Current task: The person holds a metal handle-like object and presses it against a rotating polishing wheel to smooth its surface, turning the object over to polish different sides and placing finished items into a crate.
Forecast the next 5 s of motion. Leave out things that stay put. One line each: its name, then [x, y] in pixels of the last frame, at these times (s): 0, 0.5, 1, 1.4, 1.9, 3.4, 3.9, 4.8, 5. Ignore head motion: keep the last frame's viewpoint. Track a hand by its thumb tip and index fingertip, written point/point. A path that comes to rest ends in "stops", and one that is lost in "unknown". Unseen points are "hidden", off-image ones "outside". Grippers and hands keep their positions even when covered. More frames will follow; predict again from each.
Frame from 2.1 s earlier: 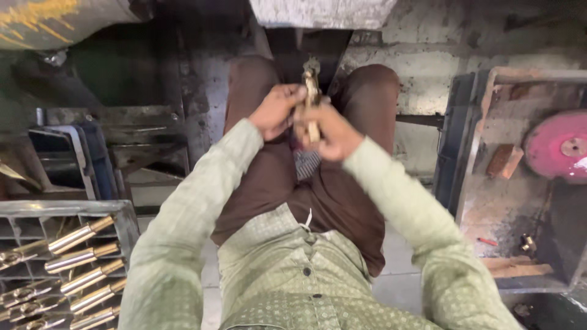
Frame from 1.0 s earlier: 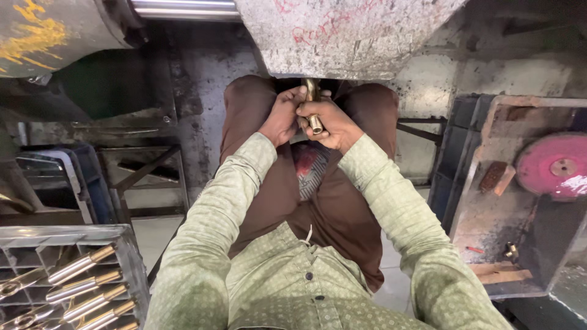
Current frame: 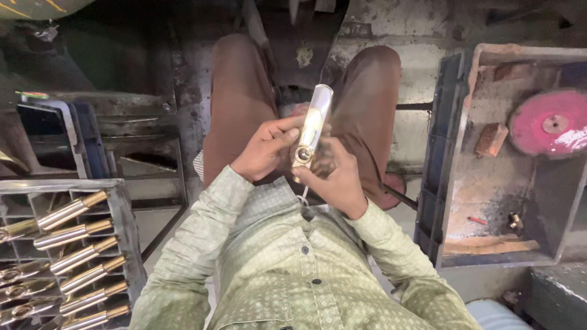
brass lever handle: [313, 126] [314, 136] [315, 144] [316, 145] [322, 150] [327, 150] [310, 82] [306, 56] [306, 53]
left hand: [298, 131]/[318, 116] [304, 137]/[326, 129] [305, 141]/[325, 140] [306, 143]/[328, 139] [312, 150]/[339, 148] [319, 149]/[346, 147] [303, 73]/[311, 80] [303, 55]/[319, 60] [301, 57]/[315, 62]
right hand: [297, 170]/[309, 141] [302, 176]/[320, 151] [300, 185]/[317, 147] [301, 188]/[320, 145] [297, 193]/[310, 164] [300, 196]/[310, 160] [306, 88]/[311, 92] [305, 64]/[308, 68] [305, 61]/[307, 64]

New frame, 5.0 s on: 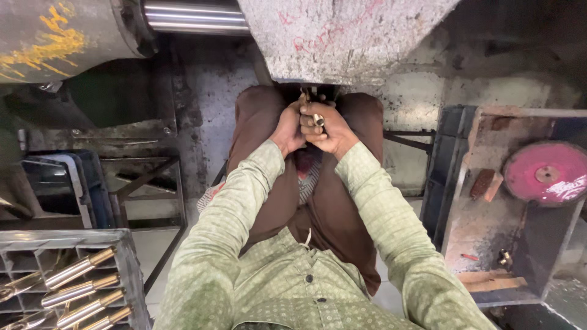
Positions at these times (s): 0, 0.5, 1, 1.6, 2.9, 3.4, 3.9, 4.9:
brass lever handle: [307, 98] [313, 180] [325, 226] [326, 228] [299, 106] [301, 104] [300, 104] [312, 196]
left hand: [302, 98]/[315, 105] [308, 176]/[328, 174] [318, 227]/[343, 220] [320, 230]/[342, 223] [294, 98]/[296, 107] [293, 96]/[299, 106] [294, 93]/[304, 103] [305, 196]/[328, 196]
right hand: [306, 108]/[308, 111] [292, 219]/[296, 193] [296, 268]/[302, 232] [299, 270]/[307, 242] [300, 121]/[300, 121] [300, 118]/[299, 119] [301, 118]/[304, 120] [295, 236]/[296, 212]

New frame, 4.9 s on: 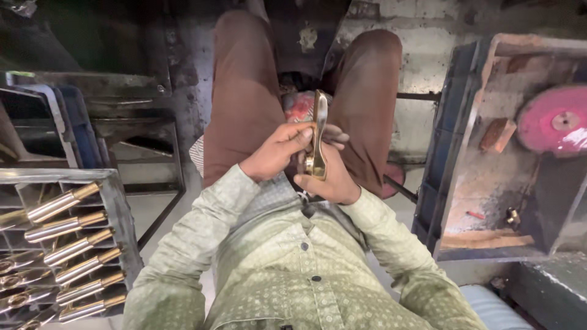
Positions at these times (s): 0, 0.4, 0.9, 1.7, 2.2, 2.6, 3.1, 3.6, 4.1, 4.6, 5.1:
brass lever handle: [318, 135] [329, 151] [334, 154] [337, 127] [312, 47] [308, 48] [309, 67] [337, 125] [335, 155] [333, 165] [332, 167]
left hand: [311, 131]/[335, 135] [311, 152]/[321, 131] outside/[431, 328] [333, 158]/[338, 150] [306, 43]/[326, 50] [305, 41]/[325, 43] [293, 79]/[310, 93] [257, 108]/[268, 89] [293, 126]/[312, 108] [285, 147]/[314, 101] [288, 145]/[315, 101]
right hand: [299, 180]/[300, 156] [308, 198]/[311, 169] [312, 197]/[318, 178] [328, 179]/[327, 160] [305, 58]/[312, 61] [304, 57]/[309, 58] [303, 67]/[311, 76] [324, 167]/[326, 157] [321, 203]/[325, 188] [317, 211]/[321, 196] [317, 212]/[322, 192]

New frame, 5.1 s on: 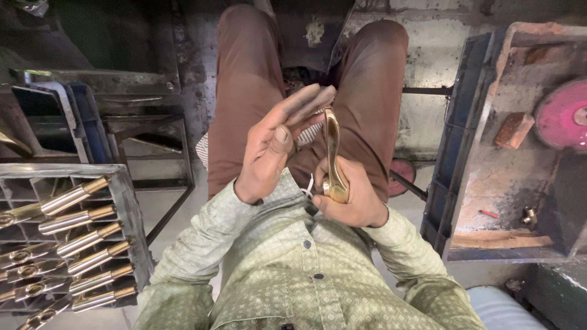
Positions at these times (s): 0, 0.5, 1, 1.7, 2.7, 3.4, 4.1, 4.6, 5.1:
brass lever handle: [333, 156] [333, 153] [332, 153] [366, 115] [272, 82] [251, 66] [266, 62] [284, 68] [298, 75]
brown polishing compound block: [514, 130] [514, 130] [514, 130] [514, 130] [511, 132] [313, 26] [519, 47] [506, 110] [508, 112]
left hand: [280, 131]/[311, 86] [285, 128]/[312, 92] [289, 133]/[317, 100] [328, 158]/[324, 126] [251, 113]/[244, 119] [238, 99]/[227, 103] [249, 96]/[244, 106] [263, 102]/[256, 110] [271, 111]/[266, 106]
right hand: [317, 203]/[322, 182] [318, 199]/[323, 181] [315, 200]/[322, 181] [345, 123]/[336, 116] [518, 111]/[547, 115] [300, 48]/[308, 47] [479, 50]/[533, 40] [489, 109]/[504, 83] [531, 95]/[540, 93]

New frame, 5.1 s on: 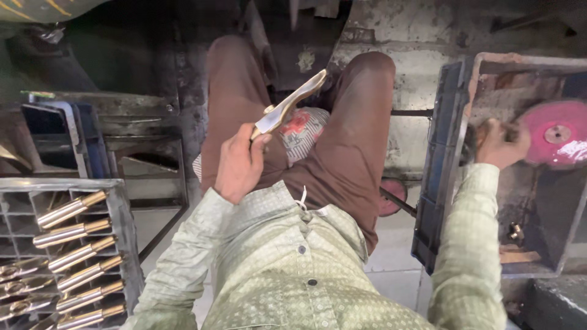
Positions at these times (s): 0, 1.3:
brass lever handle: [289, 103] [292, 125]
left hand: [265, 135]/[260, 130] [282, 132]/[305, 134]
right hand: [505, 118]/[513, 117] [295, 161]/[288, 147]

